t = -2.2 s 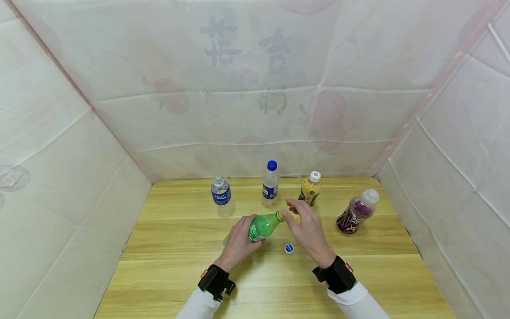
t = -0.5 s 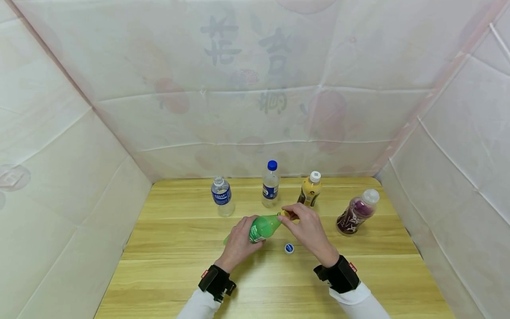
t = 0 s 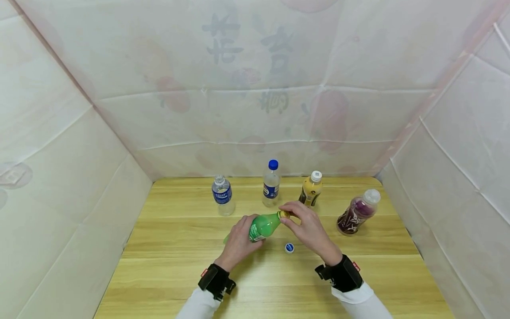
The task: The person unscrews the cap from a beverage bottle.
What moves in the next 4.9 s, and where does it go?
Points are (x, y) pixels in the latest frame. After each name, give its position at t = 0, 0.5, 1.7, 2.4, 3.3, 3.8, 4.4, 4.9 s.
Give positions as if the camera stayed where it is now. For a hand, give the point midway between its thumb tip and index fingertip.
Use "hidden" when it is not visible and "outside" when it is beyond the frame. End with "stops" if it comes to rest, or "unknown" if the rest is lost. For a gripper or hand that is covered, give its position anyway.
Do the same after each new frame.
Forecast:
green plastic soda bottle: (255, 230) (254, 230) (254, 230) (252, 231) (248, 230) (248, 229) (239, 223) (216, 213)
yellow bottle cap: (283, 214) (284, 214) (288, 212) (300, 232) (300, 248) stops
left hand: (257, 232) (257, 232) (256, 231) (252, 232) (249, 230) (248, 231) (241, 223) (218, 212)
right hand: (277, 217) (276, 216) (283, 214) (296, 235) (295, 251) (296, 252) (301, 231) (305, 227)

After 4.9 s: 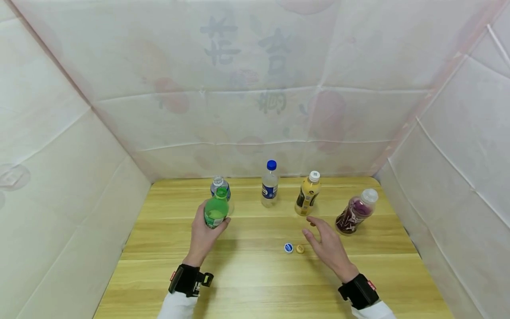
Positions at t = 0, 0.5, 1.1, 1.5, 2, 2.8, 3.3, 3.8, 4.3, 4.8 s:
green plastic soda bottle: (215, 214) (198, 205) (188, 204) (187, 209) stops
left hand: (217, 213) (196, 201) (184, 202) (182, 205) (177, 208) (207, 225) (228, 228) (234, 228) (234, 227) (236, 224)
right hand: (304, 227) (302, 228) (300, 232) (300, 232) (300, 231) (311, 207) (315, 189) (313, 181) (309, 183) (310, 186)

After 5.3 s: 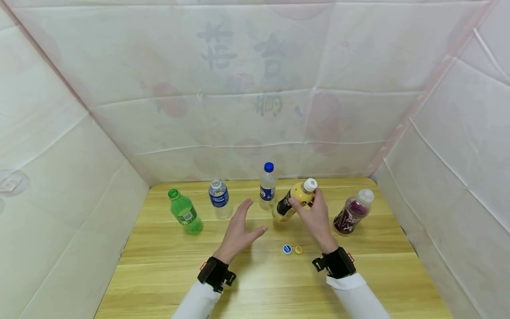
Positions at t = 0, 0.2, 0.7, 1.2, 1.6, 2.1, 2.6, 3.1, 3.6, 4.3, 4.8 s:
bottle with yellow and black label: (291, 202) (283, 208) (273, 213) (270, 214) (263, 217) (258, 222) (257, 224) stops
white bottle cap: (311, 184) (303, 189) (286, 198) (283, 199) (280, 202) (279, 206) stops
left hand: (255, 216) (265, 215) (271, 215) (268, 213) (264, 215) (261, 222) (260, 223) stops
right hand: (296, 194) (288, 199) (274, 207) (270, 208) (276, 202) (277, 202) (275, 206) stops

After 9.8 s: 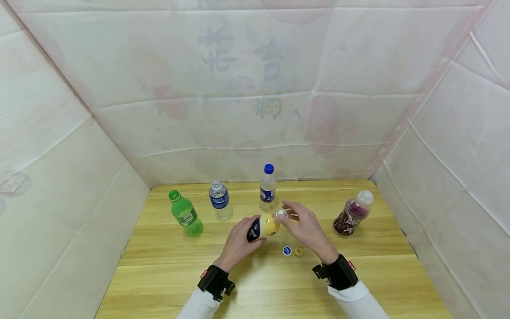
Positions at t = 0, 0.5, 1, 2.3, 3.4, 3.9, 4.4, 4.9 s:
bottle with yellow and black label: (255, 230) (255, 231) (254, 231) (248, 224) (245, 222) (246, 222) (255, 221) (259, 222)
white bottle cap: (282, 214) (281, 217) (281, 215) (302, 233) (309, 250) hidden hidden hidden
left hand: (259, 231) (258, 232) (257, 231) (251, 223) (247, 221) (249, 221) (256, 220) (260, 222)
right hand: (277, 211) (276, 217) (275, 217) (297, 237) (306, 256) (298, 243) (281, 214) (267, 213)

